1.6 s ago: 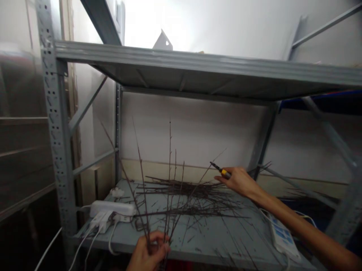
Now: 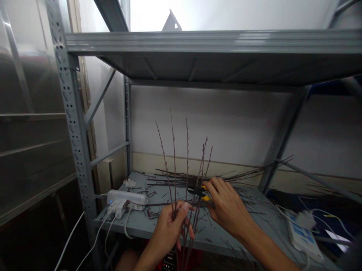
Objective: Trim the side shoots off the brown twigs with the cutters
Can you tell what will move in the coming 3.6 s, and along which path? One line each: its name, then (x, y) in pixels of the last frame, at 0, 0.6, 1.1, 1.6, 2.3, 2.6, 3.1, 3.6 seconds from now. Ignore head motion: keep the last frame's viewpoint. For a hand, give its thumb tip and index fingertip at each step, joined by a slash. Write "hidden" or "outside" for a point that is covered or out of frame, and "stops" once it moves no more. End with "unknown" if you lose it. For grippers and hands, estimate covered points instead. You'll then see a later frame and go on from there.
yellow-handled cutters: (204, 194) (204, 196) (216, 187) (209, 185) (212, 184) (240, 176) (271, 152) (230, 163)
bunch of brown twigs: (184, 199) (184, 202) (185, 199) (188, 201) (192, 195) (192, 193) (194, 190) (187, 190)
left hand: (189, 203)/(194, 208) (190, 207)/(195, 214) (189, 205)/(194, 212) (193, 210)/(197, 217) (197, 197)/(196, 198) (193, 191)/(191, 191) (194, 189)/(193, 190) (195, 192)/(192, 193)
right hand: (212, 199)/(203, 187) (214, 195)/(206, 193) (205, 188)/(204, 188) (194, 191)/(198, 187) (198, 190)/(202, 188) (218, 179)/(231, 171) (242, 155)/(259, 147) (214, 174)/(224, 154)

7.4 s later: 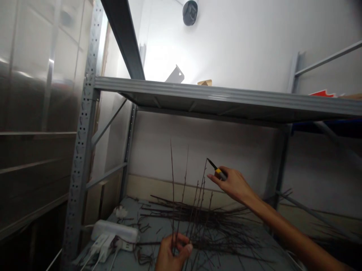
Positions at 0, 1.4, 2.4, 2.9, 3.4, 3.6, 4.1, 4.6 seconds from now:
yellow-handled cutters: (218, 172) (199, 214) (206, 198) (207, 199) (198, 221) (199, 227) (198, 226) (192, 221)
bunch of brown twigs: (183, 224) (194, 237) (189, 242) (194, 247) (191, 242) (187, 240) (178, 238) (174, 231)
left hand: (191, 244)/(187, 243) (195, 238)/(193, 236) (175, 227)/(178, 225) outside/(189, 263) (190, 265)/(190, 257) (187, 258)/(187, 251) (180, 246)/(178, 243) (179, 240)/(168, 237)
right hand: (210, 175)/(216, 179) (193, 224)/(195, 224) (198, 208)/(200, 208) (200, 208)/(200, 205) (189, 230)/(192, 232) (188, 233)/(190, 237) (187, 230)/(189, 231) (180, 225)/(183, 229)

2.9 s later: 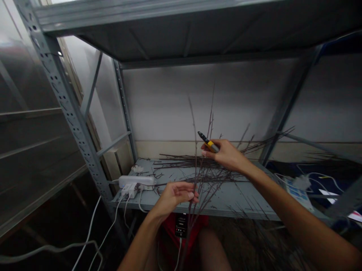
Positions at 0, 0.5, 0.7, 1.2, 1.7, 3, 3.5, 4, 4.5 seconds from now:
yellow-handled cutters: (210, 144) (202, 162) (202, 165) (202, 165) (197, 163) (183, 149) (196, 146) (227, 144) (225, 140)
bunch of brown twigs: (199, 179) (197, 176) (193, 176) (185, 176) (182, 172) (166, 168) (178, 161) (203, 150) (202, 150)
left hand: (195, 195)/(196, 189) (196, 189)/(196, 185) (193, 186)/(193, 183) (188, 180)/(186, 179) (186, 177)/(177, 177) (170, 184)/(165, 185) (181, 172)/(177, 176) (204, 150)/(204, 154) (203, 150)/(206, 158)
right hand: (203, 152)/(203, 150) (194, 169)/(197, 170) (193, 171)/(195, 174) (192, 170)/(194, 170) (186, 167)/(189, 170) (172, 150)/(176, 151) (183, 148)/(186, 149) (211, 146)/(213, 138) (215, 142)/(217, 129)

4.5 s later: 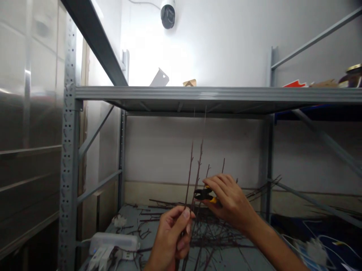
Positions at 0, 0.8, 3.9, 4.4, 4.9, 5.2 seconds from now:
yellow-handled cutters: (211, 196) (196, 185) (213, 168) (208, 171) (205, 180) (208, 182)
bunch of brown twigs: (189, 207) (177, 207) (157, 209) (153, 216) (148, 224) (147, 222)
left hand: (190, 209)/(194, 218) (178, 211)/(183, 218) (170, 217)/(169, 215) unknown
right hand: (203, 197)/(203, 184) (182, 187)/(185, 185) (203, 178)/(210, 174) (205, 175)/(208, 178) (196, 184)/(202, 190) (195, 186)/(206, 192)

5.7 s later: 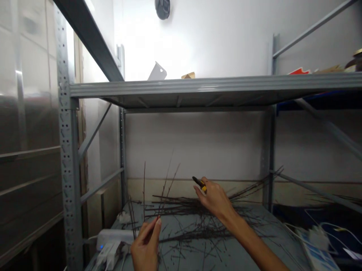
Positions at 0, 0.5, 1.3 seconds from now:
yellow-handled cutters: (203, 187) (189, 189) (193, 182)
right hand: (198, 185)/(198, 184) (193, 188)/(190, 186) (184, 195)/(192, 188)

